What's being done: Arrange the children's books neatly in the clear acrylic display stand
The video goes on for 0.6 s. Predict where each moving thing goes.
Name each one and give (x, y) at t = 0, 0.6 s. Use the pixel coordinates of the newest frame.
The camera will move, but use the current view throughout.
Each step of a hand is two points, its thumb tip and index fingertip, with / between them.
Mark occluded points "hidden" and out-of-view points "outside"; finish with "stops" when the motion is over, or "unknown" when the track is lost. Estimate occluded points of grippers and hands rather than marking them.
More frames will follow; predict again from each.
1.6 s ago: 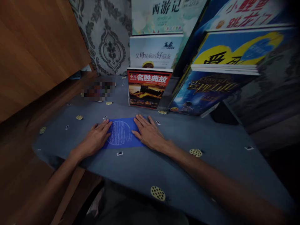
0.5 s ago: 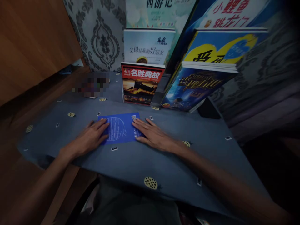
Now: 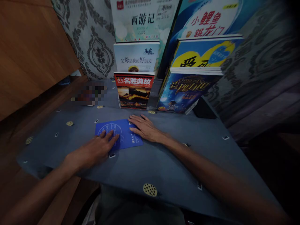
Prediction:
blue notice booklet: (119, 134) (124, 119)
left hand: (105, 151)/(118, 136) (113, 128)/(111, 135)
right hand: (129, 129)/(126, 120) (155, 112)/(146, 118)

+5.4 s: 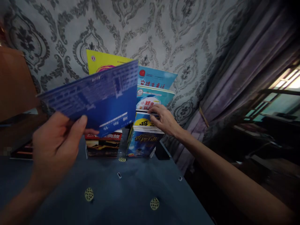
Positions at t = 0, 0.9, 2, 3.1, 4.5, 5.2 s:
blue notice booklet: (101, 100) (127, 85) (137, 82) (143, 80) (190, 74) (178, 121)
left hand: (86, 116)/(87, 121) (114, 90)/(116, 83) (126, 79)/(126, 76) (132, 76)/(136, 72) (148, 92)/(152, 79) (166, 104)/(176, 84)
right hand: (150, 115)/(147, 115) (150, 115)/(147, 115) (150, 115)/(145, 113) (153, 114)/(148, 113) (207, 90)/(194, 88) (197, 120)/(190, 122)

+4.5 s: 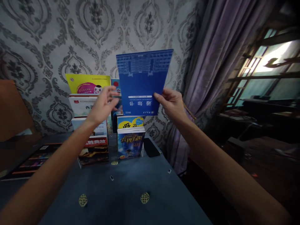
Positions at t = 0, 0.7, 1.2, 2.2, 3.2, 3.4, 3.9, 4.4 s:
blue notice booklet: (142, 83) (146, 118) (140, 140) (189, 120) (151, 91) (155, 89) (161, 85) (145, 92)
left hand: (118, 100)/(119, 90) (130, 107)/(132, 92) (132, 134)/(126, 142) (123, 119)/(122, 117) stops
right hand: (153, 93)/(150, 92) (157, 116)/(156, 118) (179, 132)/(170, 123) (189, 130)/(189, 139) (158, 101)/(155, 103) (162, 101)/(158, 103) (164, 96)/(164, 100) (151, 102)/(149, 106)

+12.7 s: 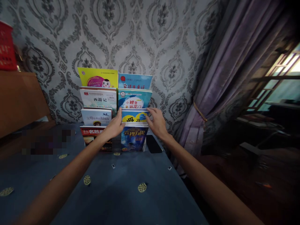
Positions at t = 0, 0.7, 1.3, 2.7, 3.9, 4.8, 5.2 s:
right hand: (146, 116)/(144, 109) (142, 115)/(139, 111) (142, 116)/(140, 109) (140, 114)/(138, 110) (144, 109)/(146, 109) unknown

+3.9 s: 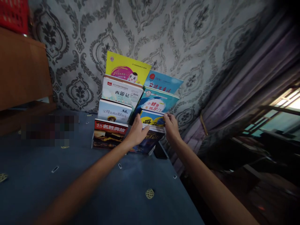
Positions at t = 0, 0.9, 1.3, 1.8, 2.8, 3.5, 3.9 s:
black book with colorful pictures: (51, 129) (51, 129) (50, 130) (43, 141) (96, 196) stops
left hand: (148, 126)/(140, 113) (90, 139)/(97, 129) (66, 137)/(55, 128) (46, 149)/(52, 140) (100, 183)/(106, 173) (93, 159)/(99, 154) (93, 155)/(95, 152)

